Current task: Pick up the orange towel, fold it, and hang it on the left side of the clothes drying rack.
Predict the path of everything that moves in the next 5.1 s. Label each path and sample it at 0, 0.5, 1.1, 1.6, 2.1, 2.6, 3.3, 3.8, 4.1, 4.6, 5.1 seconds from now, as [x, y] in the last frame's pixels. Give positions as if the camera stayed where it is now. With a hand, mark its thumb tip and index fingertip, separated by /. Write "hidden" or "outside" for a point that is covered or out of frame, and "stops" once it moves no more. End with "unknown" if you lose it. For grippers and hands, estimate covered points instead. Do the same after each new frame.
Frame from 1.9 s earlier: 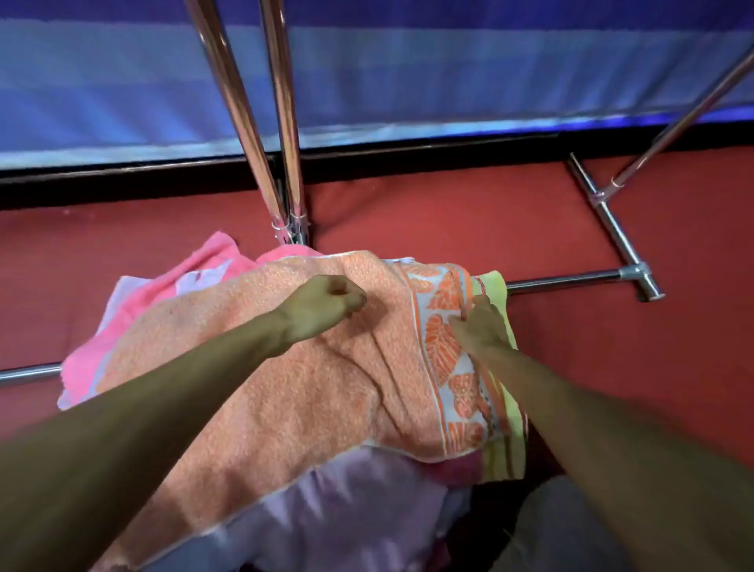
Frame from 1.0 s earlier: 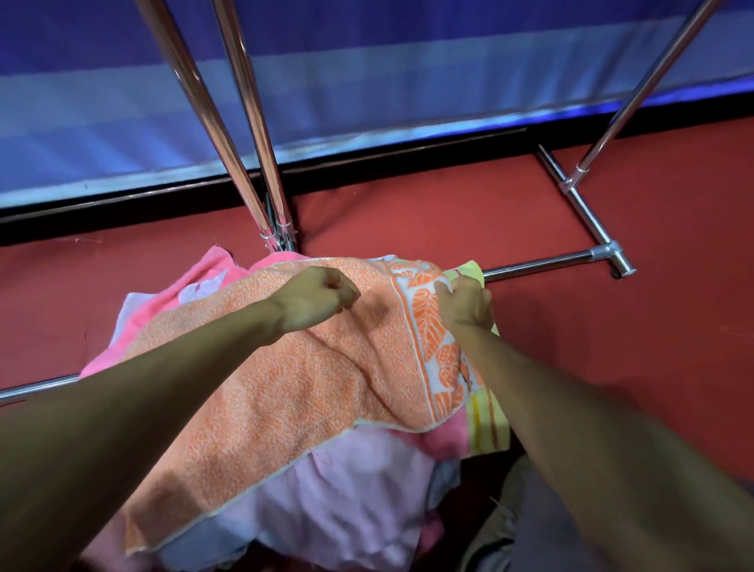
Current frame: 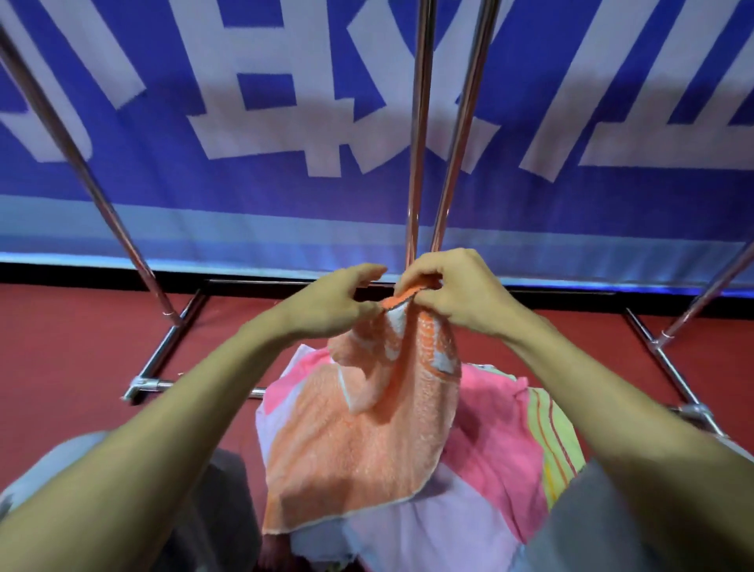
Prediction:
orange towel: [365, 425] [371, 415] [393, 414] [394, 391] [356, 375] [358, 402] [363, 425] [367, 426] [370, 436] [352, 427] [362, 402]
left hand: [381, 305]/[389, 266] [387, 315]/[372, 309] [361, 305]/[346, 298] [336, 224]/[353, 234] [301, 207]/[298, 207] [375, 254]/[386, 256] [405, 284]/[407, 279] [420, 299]/[409, 274] [410, 295]/[408, 275] [380, 274]/[393, 271] [353, 251]/[357, 254]
right hand: [416, 296]/[394, 292] [446, 316]/[449, 321] [451, 268]/[460, 265] [462, 258]/[471, 264] [451, 307]/[450, 304] [453, 256]/[448, 256] [419, 285]/[417, 284] [428, 270]/[424, 281] [460, 236]/[431, 276] [392, 345]/[388, 316] [424, 303]/[435, 278]

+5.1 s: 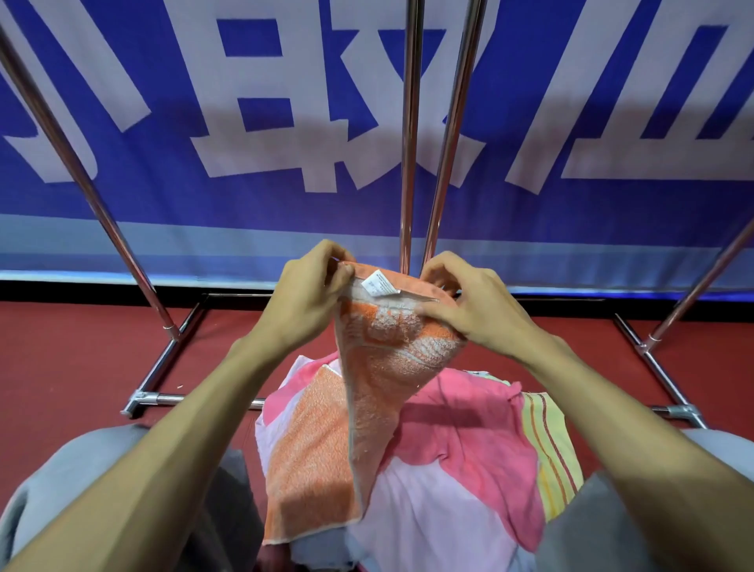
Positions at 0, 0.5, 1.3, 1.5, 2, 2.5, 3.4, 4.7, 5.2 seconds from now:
orange towel: [359, 401] [355, 402] [360, 394] [366, 371] [410, 110] [478, 62] [393, 389] [402, 401] [411, 381]
left hand: [349, 261]/[352, 264] [341, 258]/[350, 262] [331, 243]/[337, 237] [327, 190]/[333, 184] outside unknown
right hand: [415, 308]/[425, 285] [415, 301]/[418, 293] [449, 250]/[452, 239] [460, 161]/[463, 149] outside unknown

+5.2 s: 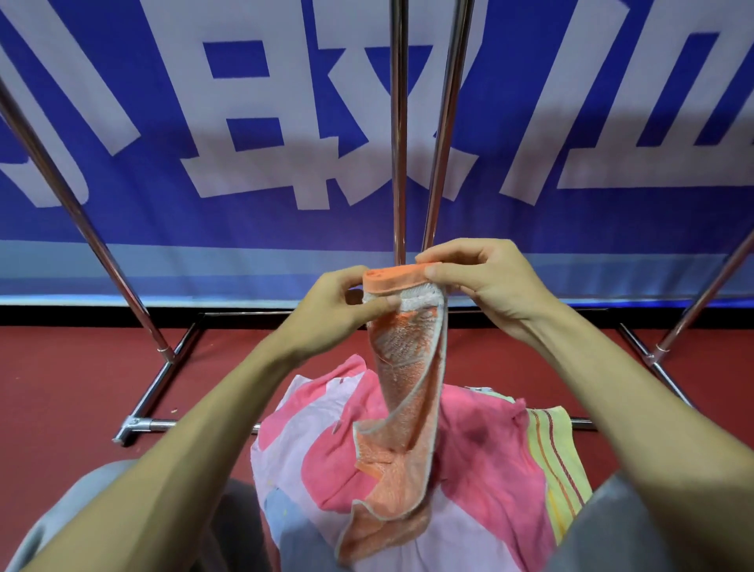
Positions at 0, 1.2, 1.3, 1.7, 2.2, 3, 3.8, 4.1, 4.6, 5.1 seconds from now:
orange towel: [403, 413] [414, 158] [416, 161] [436, 218] [412, 256] [417, 309] [421, 367] [389, 362] [369, 356] [366, 283]

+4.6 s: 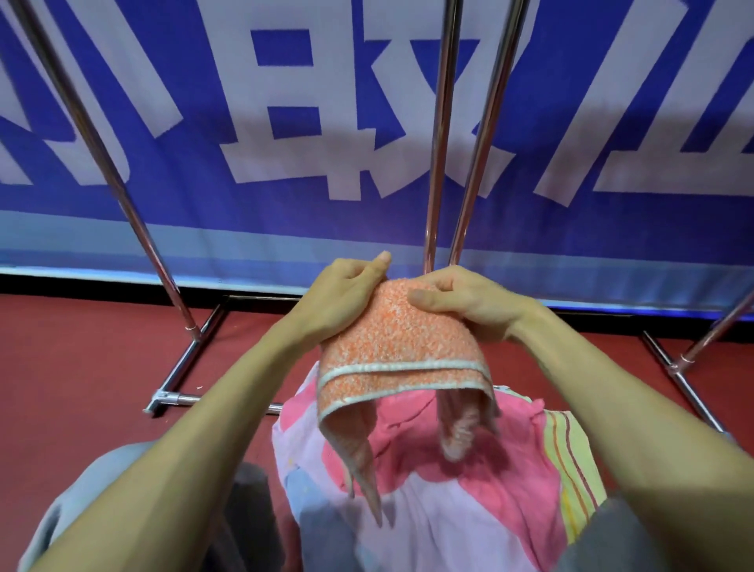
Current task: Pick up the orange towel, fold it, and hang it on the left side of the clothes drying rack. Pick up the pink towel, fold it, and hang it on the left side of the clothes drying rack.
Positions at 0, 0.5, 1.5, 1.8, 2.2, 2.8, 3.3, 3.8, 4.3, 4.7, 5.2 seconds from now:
orange towel: [401, 348] [406, 276] outside outside outside outside [150, 100] stops
pink towel: [454, 466] [454, 466] [454, 466] [454, 466] [454, 466] [454, 466] [454, 466] [454, 466] [454, 466] [425, 433] [425, 422]
left hand: [389, 250]/[377, 300] [413, 275]/[411, 255] outside outside outside outside outside [371, 229]/[375, 258] [385, 381]/[384, 393] [361, 416]/[359, 406] [371, 405]/[367, 407]
right hand: [405, 301]/[391, 311] [444, 129]/[431, 146] outside outside outside outside outside [402, 207]/[396, 206] [463, 370]/[456, 369] [422, 401]/[414, 387] [403, 413]/[406, 416]

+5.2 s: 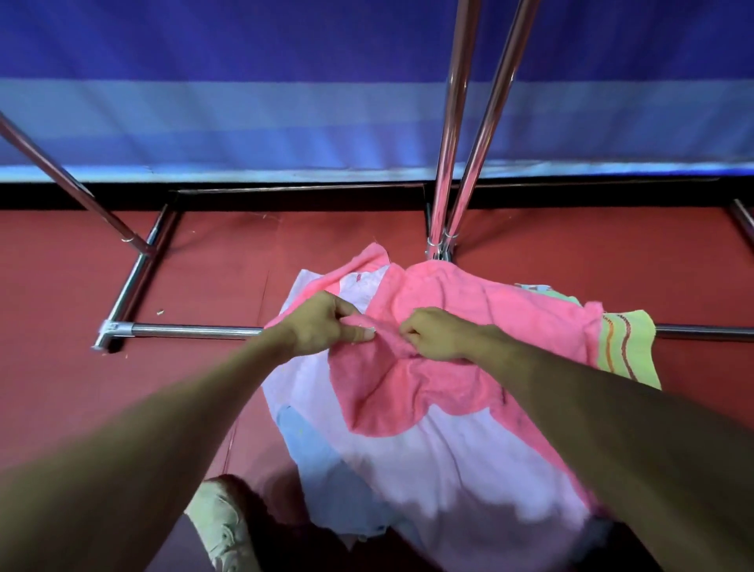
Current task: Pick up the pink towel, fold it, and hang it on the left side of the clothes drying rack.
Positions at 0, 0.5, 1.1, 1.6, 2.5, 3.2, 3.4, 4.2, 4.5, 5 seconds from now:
pink towel: [454, 360] [580, 424] [577, 401] [590, 373] [645, 517] outside [742, 479] hidden hidden hidden
left hand: [374, 339]/[369, 340] [414, 183]/[371, 239] outside [335, 16]/outside [444, 182]/[464, 186] [528, 260]/[507, 220] [510, 225]/[481, 203] unknown
right hand: [419, 338]/[424, 347] [494, 165]/[519, 187] [498, 192]/[542, 206] [533, 125]/[549, 128] [453, 254]/[474, 238] [664, 100]/[650, 102] [714, 75]/[680, 62] outside unknown

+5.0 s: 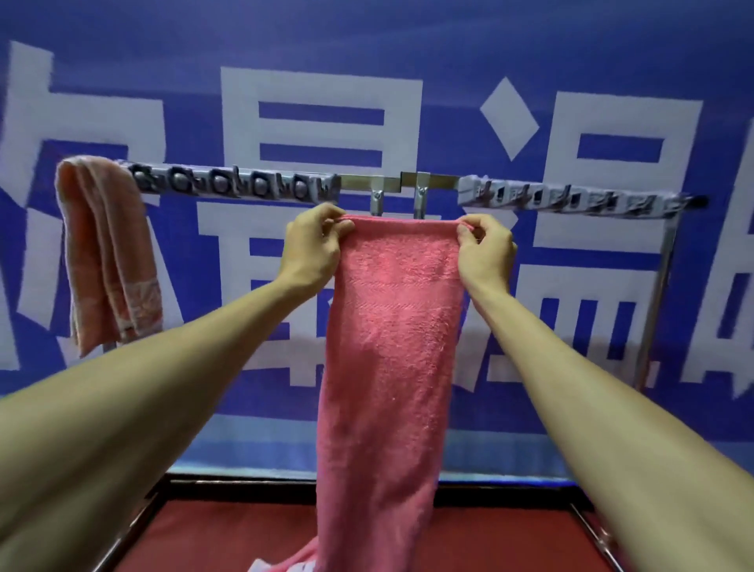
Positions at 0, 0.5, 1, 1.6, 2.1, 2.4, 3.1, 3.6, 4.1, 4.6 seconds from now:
pink towel: [386, 395] [360, 513] outside outside outside outside outside [365, 552] [372, 392] [387, 381]
left hand: [347, 220]/[351, 222] [334, 369]/[337, 372] [359, 457]/[360, 467] [333, 459]/[335, 464] [364, 485]/[363, 462] [348, 508]/[377, 471] [359, 480]/[355, 474] [358, 415]/[365, 409] [364, 232]/[364, 235] [371, 206]/[382, 217]
right hand: [465, 223]/[455, 221] [416, 379]/[410, 376] [380, 463]/[377, 460] [393, 457]/[390, 456] [369, 464]/[364, 467] [362, 469]/[367, 473] [380, 466]/[372, 465] [387, 410]/[382, 399] [405, 233]/[405, 225] [415, 202]/[412, 212]

